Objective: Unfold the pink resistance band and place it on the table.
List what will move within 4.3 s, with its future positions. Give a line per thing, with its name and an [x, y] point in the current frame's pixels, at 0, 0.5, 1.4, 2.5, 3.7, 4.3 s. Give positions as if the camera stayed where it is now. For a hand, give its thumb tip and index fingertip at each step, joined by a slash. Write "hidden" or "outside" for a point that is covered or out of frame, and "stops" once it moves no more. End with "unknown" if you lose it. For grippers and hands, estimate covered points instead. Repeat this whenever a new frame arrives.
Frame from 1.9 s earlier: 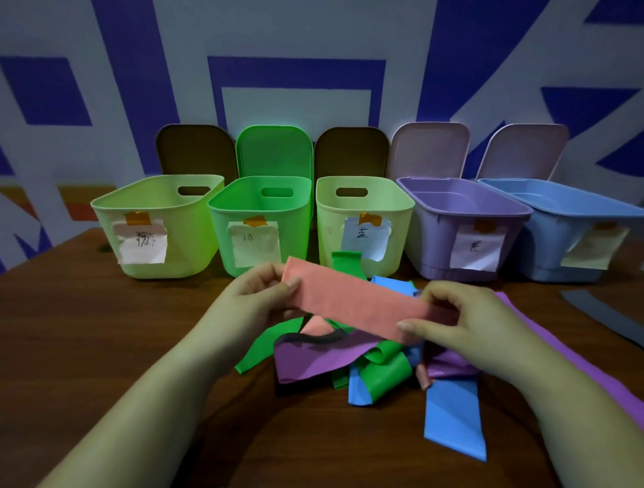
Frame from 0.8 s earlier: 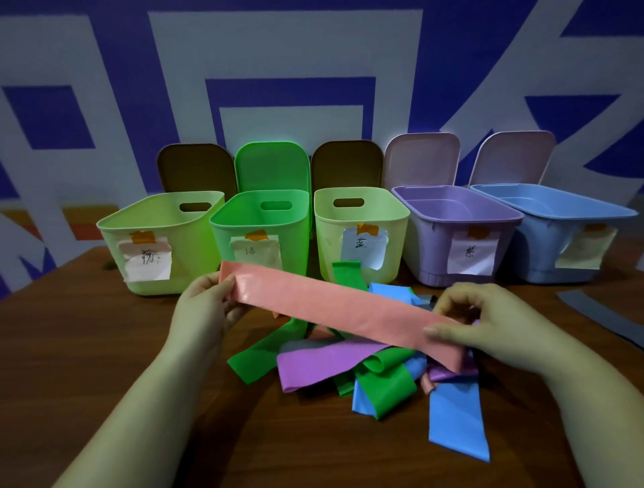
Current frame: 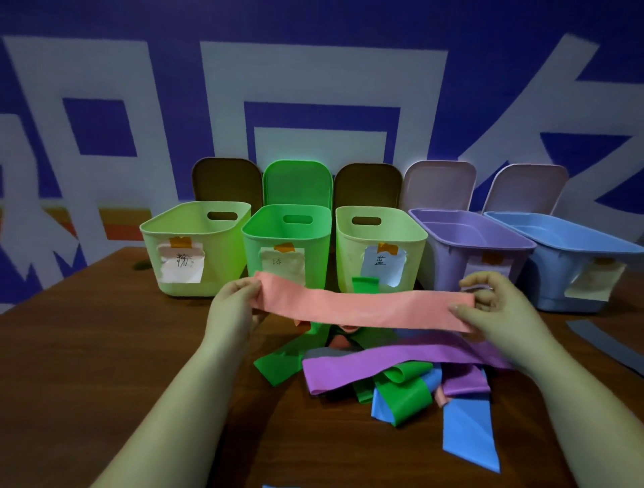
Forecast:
pink resistance band: [362, 309] [322, 310] [87, 419] [59, 409] [138, 378] [138, 378]
purple resistance band: [392, 357] [392, 357] [392, 357] hidden [398, 358] [401, 343]
left hand: [255, 281]/[262, 279] [201, 293]/[203, 295] outside outside [380, 368]/[373, 336] [366, 349]/[348, 345]
right hand: [449, 309]/[458, 289] [448, 298]/[448, 295] [249, 307]/[238, 308] [174, 323]/[175, 307] [404, 349]/[397, 325] [431, 326]/[435, 324]

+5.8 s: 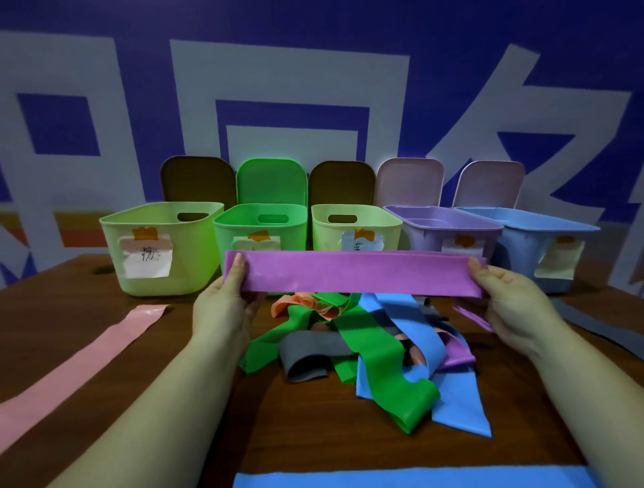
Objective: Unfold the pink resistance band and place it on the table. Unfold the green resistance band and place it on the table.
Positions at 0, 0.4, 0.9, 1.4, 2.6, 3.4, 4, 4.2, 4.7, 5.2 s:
purple resistance band: [352, 273] [369, 286] [358, 294] [472, 327] [609, 376] [524, 332] stops
green resistance band: [384, 362] [384, 362] [384, 362] [384, 362] [384, 362] [384, 362] [386, 371] [387, 375] [380, 335] [391, 292]
left hand: [241, 256]/[248, 265] [277, 271]/[279, 276] [272, 278]/[276, 279] [331, 294]/[338, 294] [466, 301]/[474, 299] [391, 299]/[390, 285] [344, 343]/[343, 329] [354, 351]/[350, 335] [361, 324]/[354, 324] [321, 289]/[328, 294]
right hand: [463, 255]/[448, 274] [460, 265]/[450, 268] [448, 276]/[442, 272] [593, 337]/[594, 329] outside [487, 339]/[480, 313] [354, 346]/[353, 328] [366, 350]/[364, 341] [374, 305]/[368, 296] [403, 262]/[387, 271]

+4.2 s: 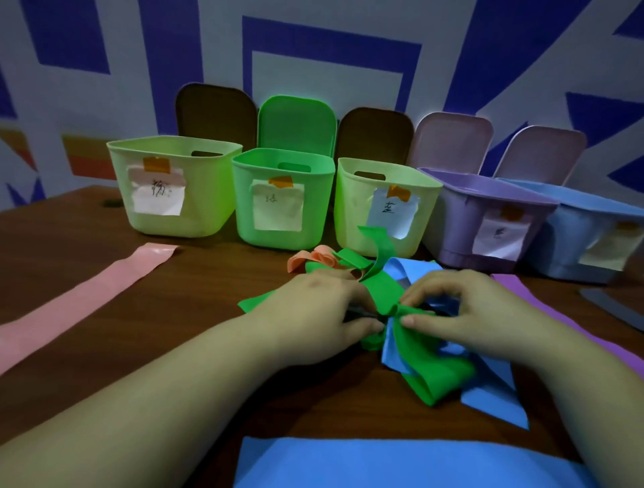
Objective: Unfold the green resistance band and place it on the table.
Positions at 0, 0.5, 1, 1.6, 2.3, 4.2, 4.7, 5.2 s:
green resistance band: [418, 350] [423, 307] [443, 261] [393, 255] [384, 259] [337, 230] [327, 258] [230, 392]
left hand: [386, 320]/[381, 303] [402, 292]/[390, 291] [361, 247]/[366, 254] [294, 202]/[304, 209] [268, 199]/[276, 203] [210, 207]/[217, 210] unknown
right hand: [398, 321]/[398, 312] [430, 272]/[418, 262] [471, 226]/[442, 236] [473, 270]/[414, 246] [465, 288]/[412, 277] [464, 226]/[459, 212] [504, 295]/[522, 275] [410, 289]/[383, 284]

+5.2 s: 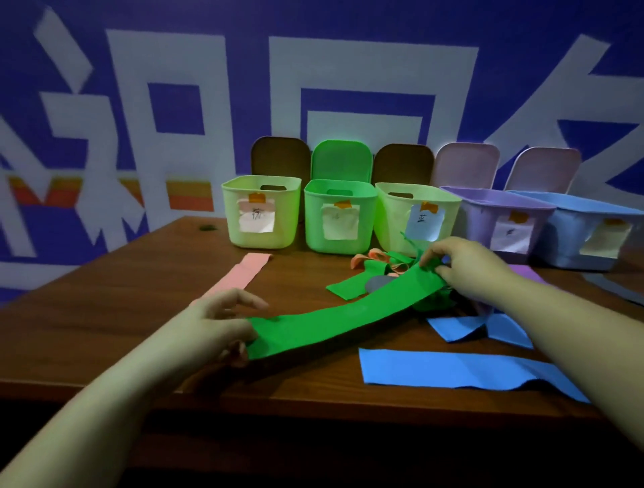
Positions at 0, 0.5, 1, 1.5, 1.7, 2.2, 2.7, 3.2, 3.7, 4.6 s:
green resistance band: [347, 317] [314, 297] [282, 302] [280, 306] [279, 312] [286, 315] stops
green resistance band: [357, 282] [357, 282] [357, 282] [357, 282] [357, 282] [357, 282] [355, 284] [352, 283] [333, 227] [360, 223]
left hand: [259, 336]/[273, 315] [276, 345]/[288, 325] [278, 358]/[285, 315] [283, 362]/[286, 323] [284, 364]/[289, 327] [304, 298]/[295, 283] [346, 291]/[326, 283] [349, 282]/[337, 279] [298, 202]/[301, 197] [285, 220]/[284, 224]
right hand: [438, 269]/[420, 266] [379, 236]/[355, 233] [314, 244]/[293, 244] [323, 243]/[301, 244] [294, 263]/[290, 255] [317, 258]/[317, 246] [362, 269]/[350, 264] [350, 267]/[352, 260] [340, 243]/[354, 240] [421, 220]/[417, 225]

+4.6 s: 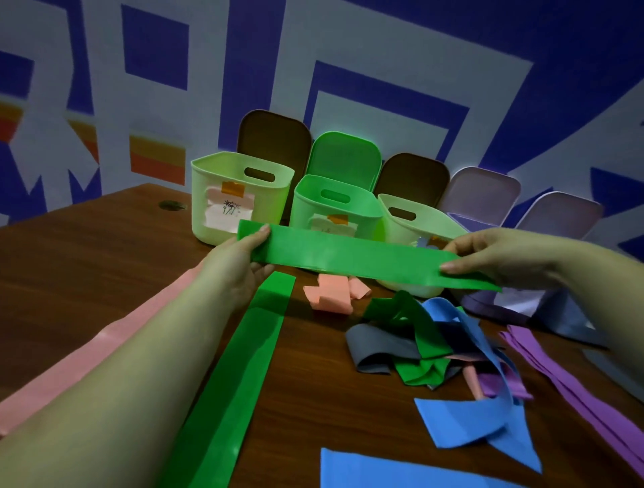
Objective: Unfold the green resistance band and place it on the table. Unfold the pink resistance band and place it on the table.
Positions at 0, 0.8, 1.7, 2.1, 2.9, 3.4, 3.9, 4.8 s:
green resistance band: [367, 259] [426, 275] [349, 321] [312, 361] [210, 375] [302, 345] stops
pink resistance band: [334, 294] [334, 294] [334, 294] [334, 294] [334, 294] [334, 294] [337, 294] [450, 274]
left hand: [270, 230]/[268, 233] [326, 247]/[323, 247] [217, 329]/[230, 304] [219, 446]/[256, 419] [210, 457]/[238, 378] [268, 331]/[270, 308] [341, 307]/[313, 292] [428, 270]/[417, 261]
right hand: [447, 274]/[440, 277] [518, 293]/[524, 272] [474, 284]/[493, 278] [400, 253]/[391, 246] [281, 261]/[275, 255] [306, 262]/[303, 257] [341, 283]/[354, 289] [466, 262]/[466, 258]

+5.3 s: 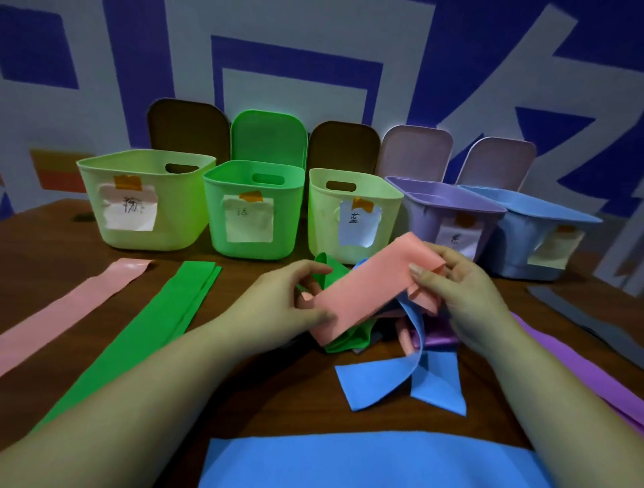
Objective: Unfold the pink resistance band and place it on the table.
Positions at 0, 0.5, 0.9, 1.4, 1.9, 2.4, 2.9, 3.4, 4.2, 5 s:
pink resistance band: [377, 282] [364, 323] [344, 291] [397, 251] [413, 242] [355, 240] [379, 299] [367, 318] [307, 335] [318, 317]
left hand: [336, 309]/[339, 264] [350, 274]/[355, 289] [318, 263]/[322, 253] [314, 271]/[327, 284] [315, 245]/[306, 276] [179, 188]/[202, 199] [296, 249]/[288, 276] [325, 296]/[353, 261] [310, 259]/[319, 264] [321, 255]/[331, 256]
right hand: [405, 271]/[409, 246] [411, 262]/[390, 236] [350, 266]/[369, 253] [411, 142]/[431, 149] [496, 140]/[513, 154] [484, 200]/[486, 239] [454, 251]/[458, 264] [376, 216]/[402, 236] [317, 296]/[329, 286] [324, 264]/[329, 253]

